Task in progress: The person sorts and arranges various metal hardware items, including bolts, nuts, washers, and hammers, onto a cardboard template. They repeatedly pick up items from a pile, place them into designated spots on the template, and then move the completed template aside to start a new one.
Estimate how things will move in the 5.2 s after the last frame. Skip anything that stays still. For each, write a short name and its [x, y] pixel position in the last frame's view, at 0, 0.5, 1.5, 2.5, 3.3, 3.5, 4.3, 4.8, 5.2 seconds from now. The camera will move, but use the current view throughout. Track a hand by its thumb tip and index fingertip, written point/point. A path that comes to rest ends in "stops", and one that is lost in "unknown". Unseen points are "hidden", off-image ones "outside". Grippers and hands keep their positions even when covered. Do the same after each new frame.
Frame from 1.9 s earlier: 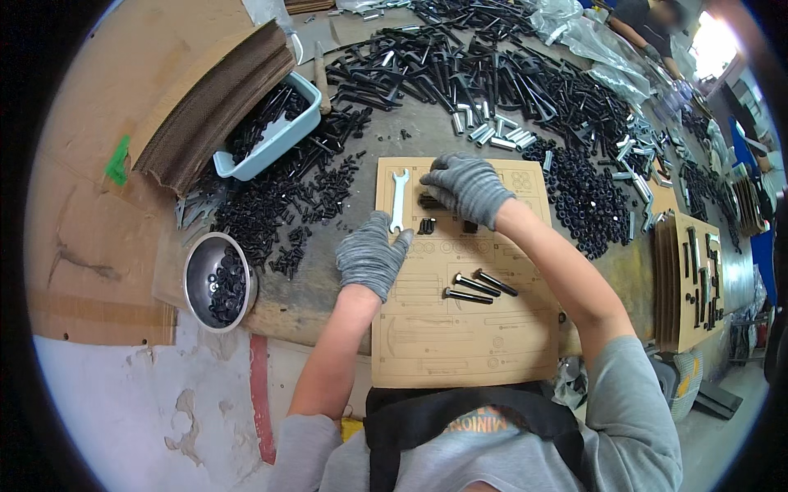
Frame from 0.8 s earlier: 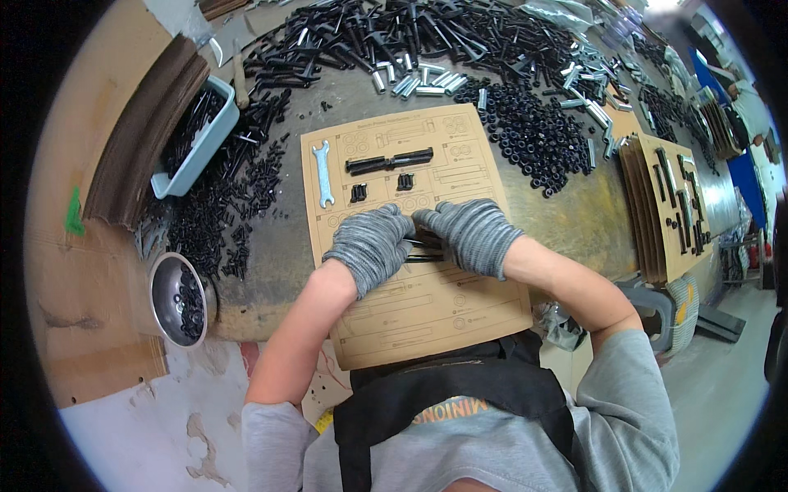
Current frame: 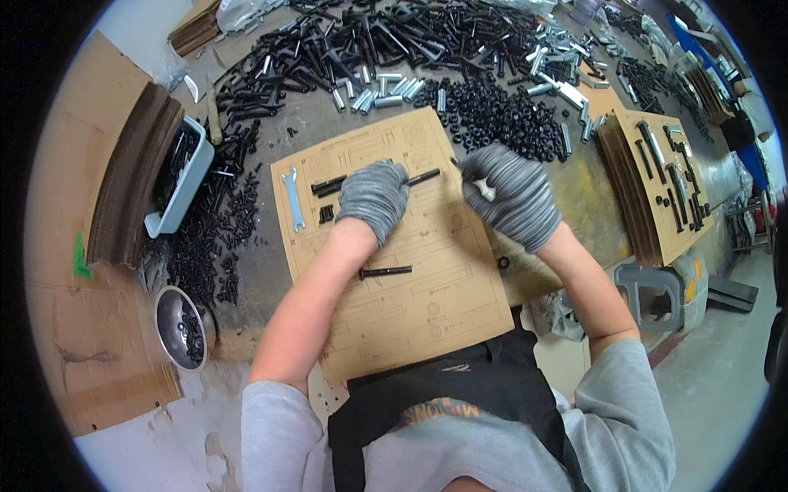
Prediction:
black hex bolt: [458, 165] [434, 185] [424, 184] stops
black hex bolt: [385, 272] [385, 272] [429, 210] [435, 205] stops
black hex bolt: hidden hidden hidden hidden [372, 336] [387, 347] stops
left hand: [406, 187]/[399, 180] [410, 195]/[406, 178] [390, 212]/[390, 199] [251, 165]/[236, 171] [353, 351]/[346, 341] [374, 359]/[365, 347] [343, 345]/[334, 333] [277, 281]/[276, 286] [276, 279]/[276, 283]
right hand: [469, 184]/[470, 172] [455, 184]/[456, 173] [442, 205]/[438, 191] [489, 191]/[488, 180] [428, 289]/[421, 278] [414, 348]/[403, 329] [407, 221]/[410, 209] [400, 98]/[402, 91] [410, 241]/[414, 231]

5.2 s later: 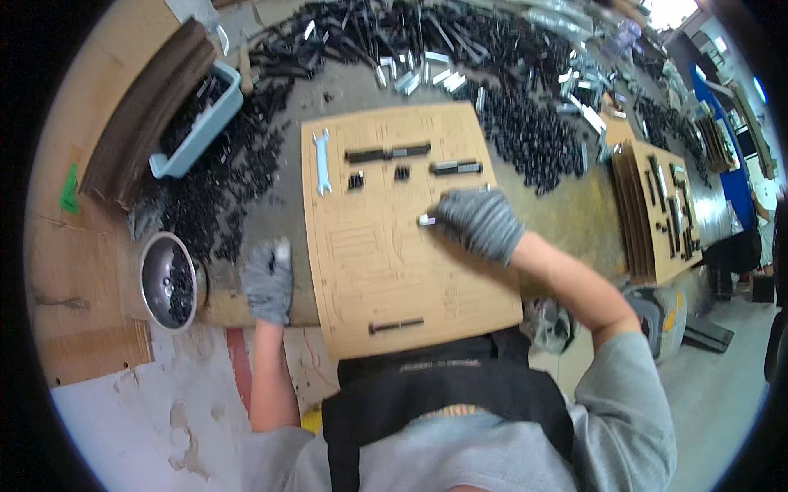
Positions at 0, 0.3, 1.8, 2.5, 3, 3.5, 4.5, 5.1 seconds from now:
black hammer-shaped T-bolt: hidden hidden [406, 61] [453, 227] [435, 237] stops
black hammer-shaped T-bolt: hidden hidden [373, 66] [430, 238] [390, 269] [371, 297] stops
left hand: [284, 244]/[281, 250] [281, 240]/[281, 249] [280, 207]/[280, 208] [428, 247]/[417, 208] [350, 260]/[358, 260] [346, 321]/[337, 298] [207, 225]/[203, 212] [170, 261]/[171, 263]
right hand: [434, 224]/[438, 215] [433, 225]/[429, 215] [406, 76]/[408, 87] [468, 244]/[470, 231] [433, 272]/[428, 256] [418, 293]/[416, 277] [529, 208]/[525, 197] [536, 202]/[532, 193]

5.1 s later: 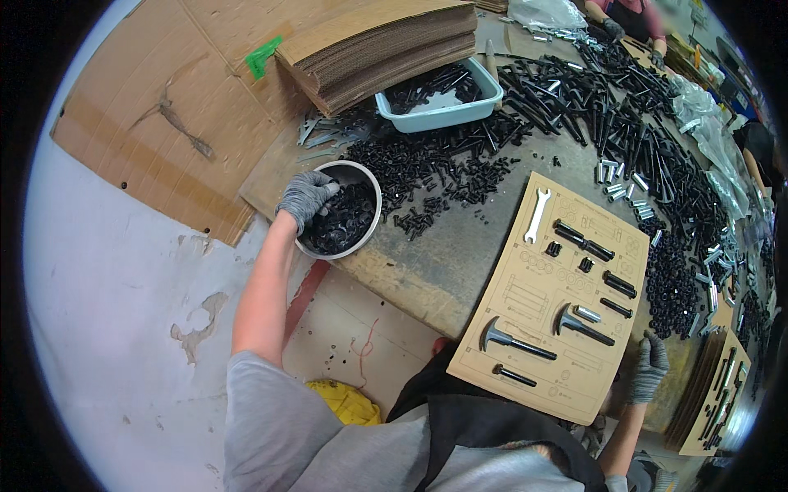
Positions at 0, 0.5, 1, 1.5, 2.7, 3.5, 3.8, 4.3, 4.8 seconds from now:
left hand: [339, 187]/[336, 189] [563, 189]/[556, 192] [570, 190]/[566, 186] [569, 190]/[566, 184] [559, 261]/[559, 245] [332, 199]/[336, 195] [328, 207]/[334, 188] [459, 228]/[468, 205] [569, 281]/[570, 263]
right hand: [646, 342]/[647, 333] [646, 291]/[647, 281] [635, 273]/[635, 264] [606, 250]/[605, 240] [632, 286]/[630, 278] [646, 307]/[645, 296] [643, 309]/[642, 298] [622, 305]/[623, 295] [586, 299]/[588, 286]

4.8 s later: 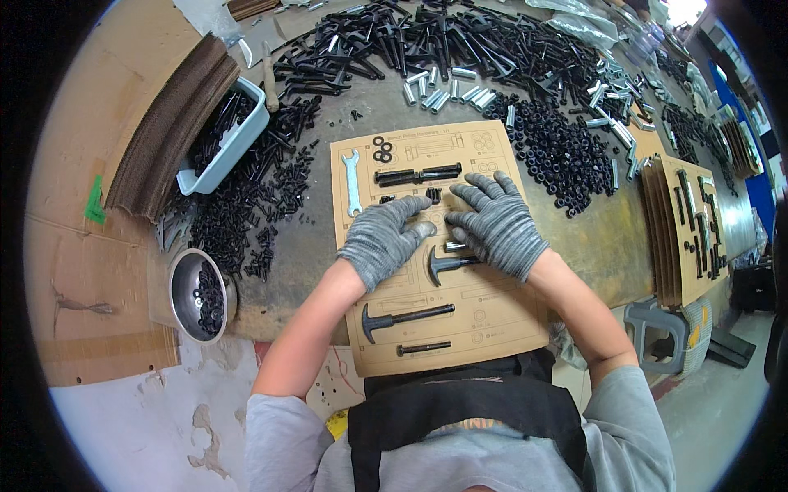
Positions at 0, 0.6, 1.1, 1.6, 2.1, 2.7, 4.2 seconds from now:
left hand: [424, 224]/[419, 205] [379, 151]/[378, 136] [380, 162]/[379, 149] [381, 159]/[378, 150] [364, 156]/[365, 144] [411, 248]/[410, 229] [431, 239]/[434, 217]
right hand: [458, 228]/[454, 213] [390, 153]/[393, 147] [401, 159]/[401, 152] [396, 156]/[400, 152] [413, 138]/[412, 132] [439, 245]/[436, 223] [463, 236]/[459, 216]

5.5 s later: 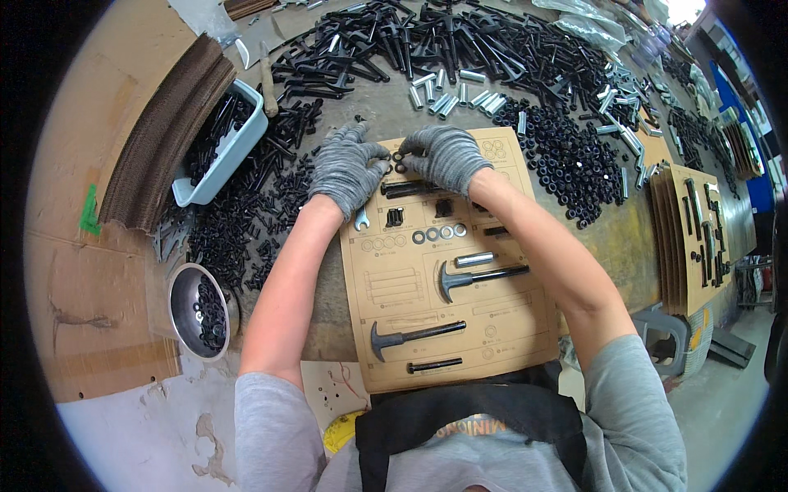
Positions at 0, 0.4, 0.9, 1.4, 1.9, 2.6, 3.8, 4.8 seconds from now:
long silver sleeve: [624, 182] [624, 182] [624, 182] [622, 177] [624, 168] [398, 321] [417, 317] [417, 317]
left hand: [382, 165]/[379, 151] [382, 168]/[380, 157] [365, 167]/[367, 152] [555, 268]/[552, 257] [298, 280]/[295, 268] [309, 290]/[306, 278] [256, 122]/[246, 126] [432, 312]/[433, 291]
right hand: [407, 158]/[406, 151] [400, 163]/[401, 158] [550, 163]/[544, 150] [619, 193]/[618, 187] [619, 167]/[620, 163] [414, 326]/[413, 316] [537, 169]/[532, 161] [528, 298]/[527, 288]

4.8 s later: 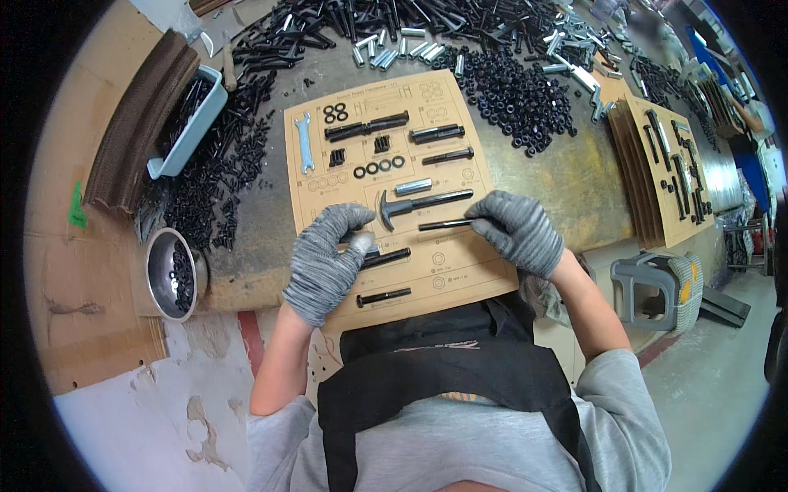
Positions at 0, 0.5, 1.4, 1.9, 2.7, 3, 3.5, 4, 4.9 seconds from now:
black hex nut: hidden hidden hidden hidden [544, 166] [538, 177] hidden hidden [438, 259]
black hex nut: hidden hidden hidden hidden [512, 143] [515, 156] [468, 187] [400, 232] [439, 285]
left hand: [372, 238]/[372, 217] [349, 250]/[345, 238] [332, 259]/[325, 257] [485, 166]/[484, 150] [507, 152]/[507, 138] [513, 166]/[514, 150] [517, 155]/[512, 145] [398, 243]/[397, 227] [439, 300]/[430, 284]
right hand: [473, 221]/[472, 212] [477, 233]/[477, 218] [475, 235]/[478, 217] [548, 148]/[550, 136] [551, 176]/[552, 165] [543, 175]/[547, 171] [527, 169]/[530, 162] [441, 266]/[443, 253] [473, 176]/[479, 166]

